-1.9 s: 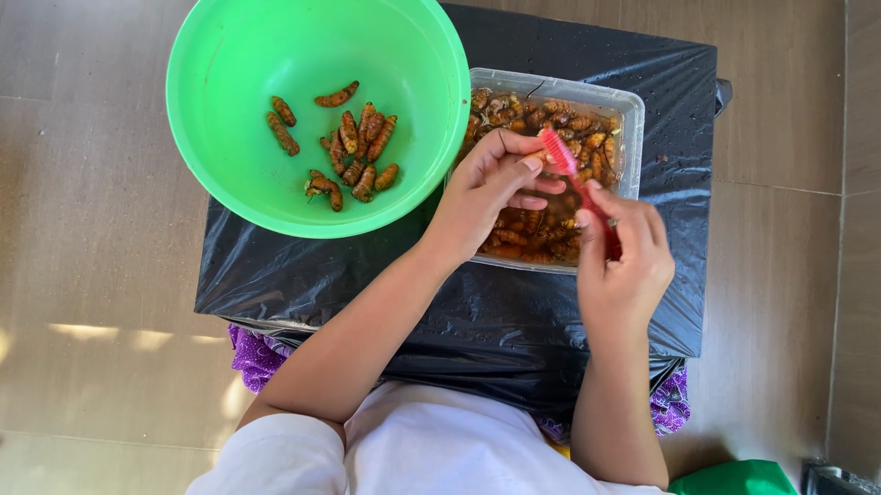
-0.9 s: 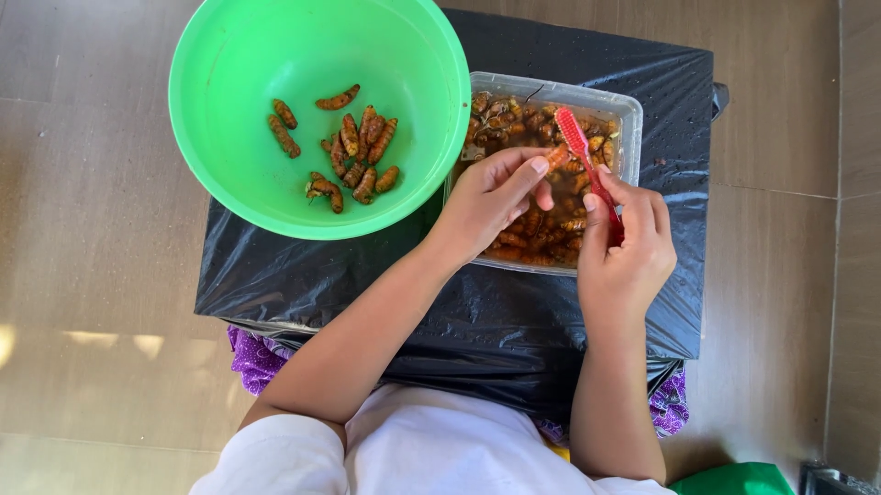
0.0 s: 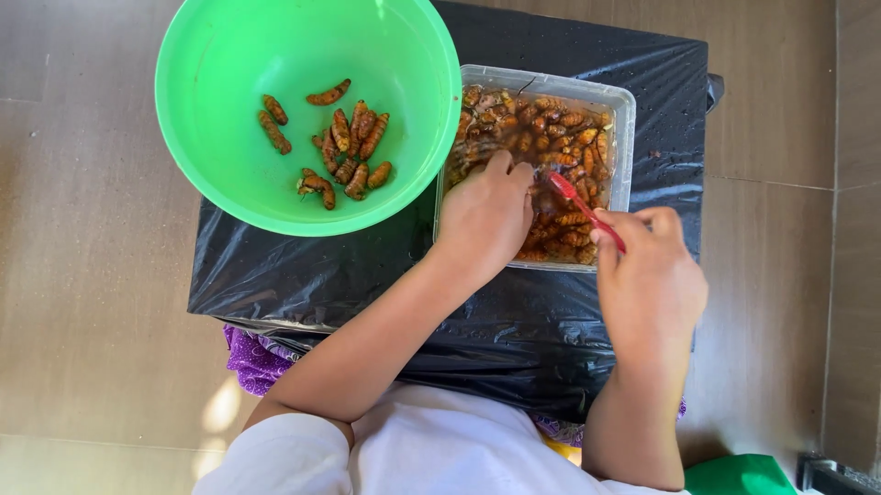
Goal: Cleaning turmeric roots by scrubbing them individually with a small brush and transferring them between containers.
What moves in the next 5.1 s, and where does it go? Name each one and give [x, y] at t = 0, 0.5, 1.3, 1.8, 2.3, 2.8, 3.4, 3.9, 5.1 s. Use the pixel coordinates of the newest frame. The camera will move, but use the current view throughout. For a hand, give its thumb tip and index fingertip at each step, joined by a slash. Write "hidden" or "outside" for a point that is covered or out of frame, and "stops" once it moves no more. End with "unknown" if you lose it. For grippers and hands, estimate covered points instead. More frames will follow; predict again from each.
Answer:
red toothbrush: [592, 217] [597, 186] [582, 180] [588, 175] [575, 172] [581, 167] [601, 157] [601, 187] [591, 195]
short orange turmeric root: [543, 153] [544, 147] [531, 150] [525, 152] [458, 154] [400, 155] stops
ridged orange turmeric root: hidden hidden hidden hidden hidden hidden [556, 167] [557, 149] [544, 148]
left hand: [522, 198]/[520, 186] [531, 147]/[545, 135] [514, 136]/[540, 133] [513, 168]/[524, 148] [376, 144]/[383, 126] [497, 169]/[511, 171] [552, 163]/[556, 126] [552, 172]/[561, 122] [551, 174]/[550, 125]
right hand: [601, 236]/[602, 224] [602, 204]/[608, 185] [589, 194]/[593, 175] [594, 189]/[601, 169] [578, 194]/[587, 172] [585, 185]/[589, 162] [608, 180]/[610, 154] [608, 202]/[612, 179] [599, 207]/[598, 188]

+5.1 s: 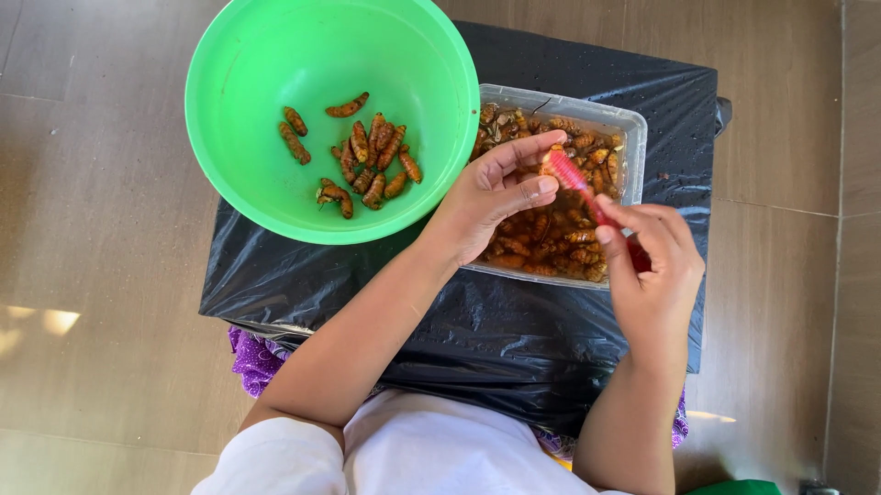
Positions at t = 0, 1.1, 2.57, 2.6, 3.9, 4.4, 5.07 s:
red toothbrush: [596, 208] [592, 213] [591, 203] [596, 200] [610, 188] [576, 211] [596, 188]
left hand: [558, 186]/[557, 139] [561, 191]/[560, 141] [553, 179]/[553, 150] [552, 180]/[552, 154] [524, 151]/[557, 141] [518, 150]/[552, 138] [528, 151]/[559, 150]
right hand: [604, 220]/[603, 201] [595, 221]/[597, 205] [602, 216]/[605, 195] [602, 215]/[605, 194] [615, 208]/[620, 183] [581, 221]/[582, 199] [602, 207]/[606, 183]

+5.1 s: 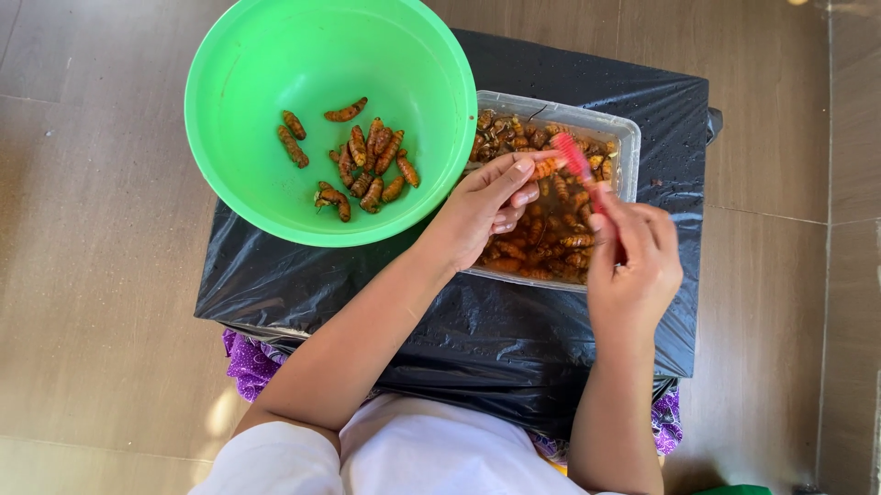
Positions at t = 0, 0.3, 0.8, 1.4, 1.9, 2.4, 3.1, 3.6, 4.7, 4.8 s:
red toothbrush: [593, 193] [578, 198] [576, 201] [596, 191] [578, 215] [598, 200] [601, 202] [612, 201] [597, 213] [591, 217]
ridged orange turmeric root: [546, 168] [542, 165] [550, 162] [544, 171] [544, 171] [544, 173] [550, 169] [541, 186] [556, 180] [559, 171]
left hand: [527, 156]/[557, 155] [521, 153]/[552, 146] [534, 156]/[556, 154] [526, 158]/[551, 159] [524, 159]/[558, 158] [529, 160]/[558, 155] [554, 192]/[551, 159] [549, 196]/[556, 176] [543, 186]/[554, 169] [547, 180]/[555, 170]
right hand: [599, 211]/[603, 188] [589, 214]/[591, 190] [582, 215]/[583, 192] [601, 210]/[606, 186] [586, 225]/[584, 201] [604, 216]/[606, 194] [604, 219]/[609, 196] [619, 221]/[625, 200] [605, 231]/[607, 209] [598, 234]/[600, 211]

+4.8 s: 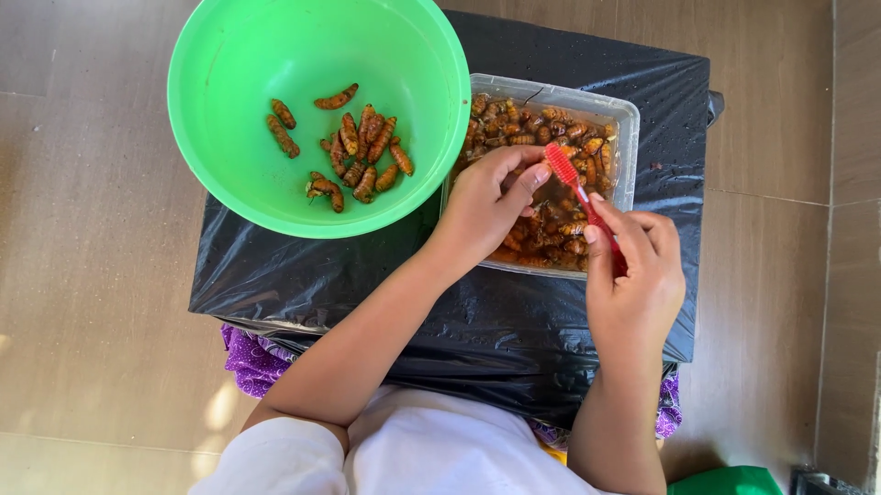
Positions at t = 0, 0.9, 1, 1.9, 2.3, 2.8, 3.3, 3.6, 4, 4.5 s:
red toothbrush: [588, 205] [589, 197] [604, 188] [580, 202] [584, 200] [607, 191] [584, 216] [580, 208] [603, 200] [578, 209]
ridged orange turmeric root: [555, 158] [545, 165] [549, 158] [547, 169] [547, 172] [551, 170] [534, 194] [539, 186] [545, 176] [553, 157]
left hand: [543, 168]/[550, 157] [528, 163]/[548, 155] [524, 161]/[547, 153] [543, 176]/[523, 107] [545, 184]/[524, 109] [543, 182]/[528, 115] [532, 207]/[537, 194] [528, 206]/[526, 196] [542, 188]/[545, 163] [541, 170]/[554, 144]
right hand: [596, 222]/[597, 198] [595, 214]/[598, 193] [611, 207]/[614, 183] [591, 219]/[591, 196] [592, 216]/[594, 196] [613, 208]/[618, 187] [591, 234]/[593, 218] [587, 226]/[586, 209] [612, 223]/[612, 198] [585, 228]/[588, 205]

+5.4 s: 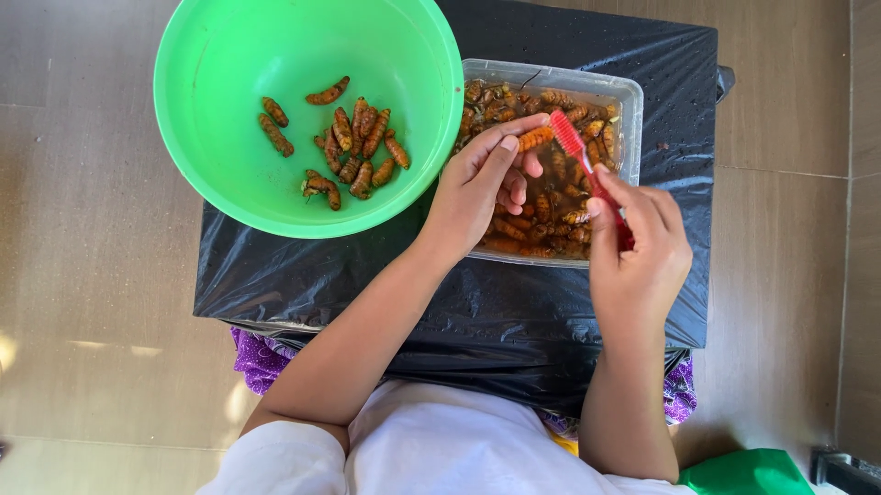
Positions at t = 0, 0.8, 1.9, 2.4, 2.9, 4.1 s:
red toothbrush: [592, 177] [590, 182] [576, 186] [585, 183] [569, 189] [584, 211]
ridged orange turmeric root: [534, 138] [532, 136] [547, 141] [547, 144] [549, 151] hidden
left hand: [511, 138]/[540, 118] [508, 138]/[541, 115] [543, 158]/[545, 127] [545, 162]/[538, 130] [541, 173]/[524, 95] [509, 192]/[532, 170]
right hand: [602, 195]/[604, 171] [595, 199]/[600, 173] [581, 200]/[585, 176] [589, 200]/[594, 175] [578, 209]/[583, 181] [603, 230]/[599, 210]

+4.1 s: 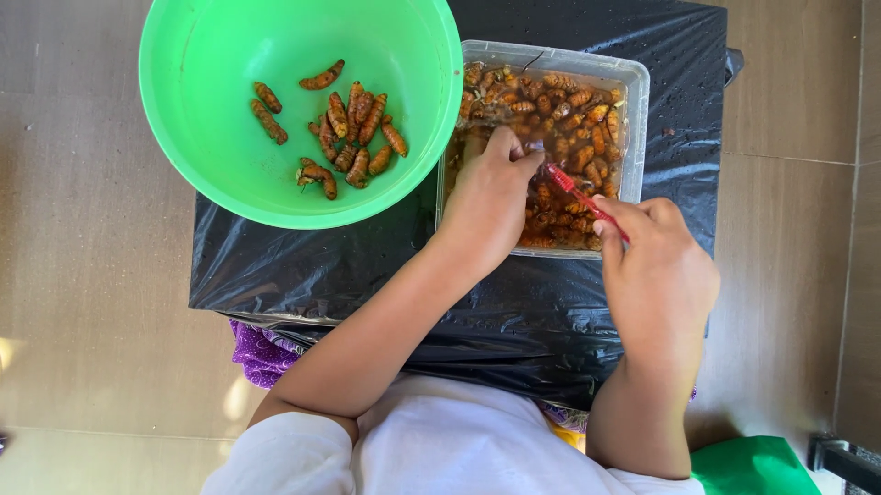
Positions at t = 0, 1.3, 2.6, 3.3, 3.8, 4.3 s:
red toothbrush: [589, 205] [586, 182] [608, 169] [613, 174] [601, 183] [606, 172]
left hand: [512, 185]/[536, 163] [526, 133]/[547, 125] [530, 144]/[548, 119] [541, 165]/[552, 120] [539, 163]/[530, 104] [544, 160]/[530, 109]
right hand: [609, 224]/[605, 203] [592, 198]/[596, 176] [614, 191]/[618, 168] [620, 194]/[624, 169] [610, 201]/[611, 179] [612, 191]/[617, 169]

